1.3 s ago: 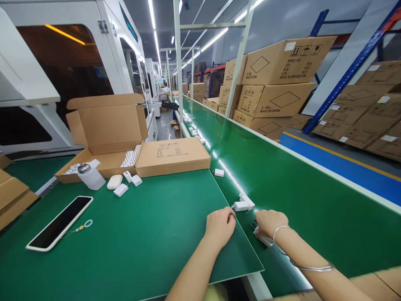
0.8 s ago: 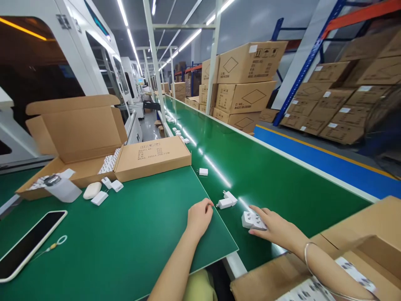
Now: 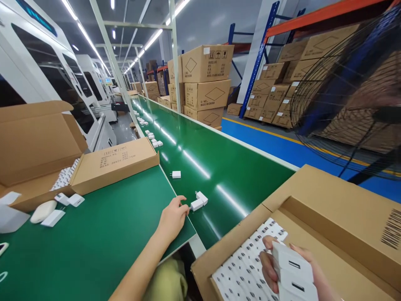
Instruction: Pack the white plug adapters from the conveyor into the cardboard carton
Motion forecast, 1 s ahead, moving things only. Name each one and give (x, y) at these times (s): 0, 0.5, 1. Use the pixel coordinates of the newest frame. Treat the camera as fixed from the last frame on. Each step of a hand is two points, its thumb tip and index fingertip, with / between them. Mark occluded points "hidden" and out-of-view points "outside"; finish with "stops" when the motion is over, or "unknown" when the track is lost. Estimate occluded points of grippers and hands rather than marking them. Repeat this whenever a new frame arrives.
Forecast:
stack of white plug adapters: (293, 273) (306, 278) (299, 279)
pair of white plug adapters: (199, 201) (208, 205) (216, 213)
left hand: (182, 208)/(187, 214) (196, 217)/(207, 196) (204, 216)/(215, 206)
right hand: (284, 240)/(271, 249) (298, 244)/(282, 260) (288, 243)/(274, 260)

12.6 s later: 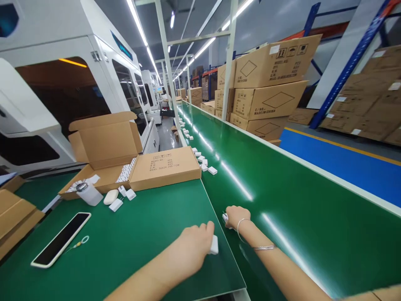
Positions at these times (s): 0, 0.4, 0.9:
bunch of white plug adapters: (213, 245) (200, 255) (189, 253)
bunch of white plug adapters: (226, 218) (212, 250) (196, 259)
left hand: (199, 254)/(212, 237) (193, 256)/(199, 242) (171, 228)/(174, 220)
right hand: (221, 213)/(223, 208) (213, 257)/(207, 245) (185, 263)/(187, 241)

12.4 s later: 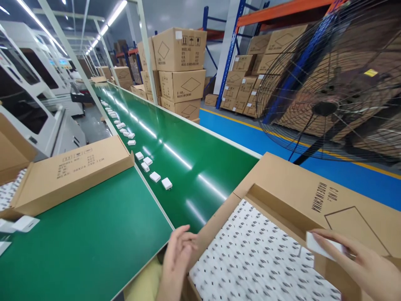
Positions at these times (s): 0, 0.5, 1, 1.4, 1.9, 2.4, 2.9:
white plug adapter: (167, 183) (167, 183) (167, 183) (170, 195) (166, 189) (159, 192) (171, 183)
white plug adapter: (155, 176) (155, 176) (155, 176) (155, 176) (155, 176) (157, 196) hidden
pair of white plug adapters: (147, 164) (147, 164) (147, 164) (147, 164) (150, 171) (158, 174) hidden
left hand: (187, 242)/(188, 225) (170, 239)/(180, 239) (157, 232)/(167, 234) (149, 204)/(156, 199) (156, 184)/(160, 177) (160, 181)/(164, 173) (172, 192)/(175, 187)

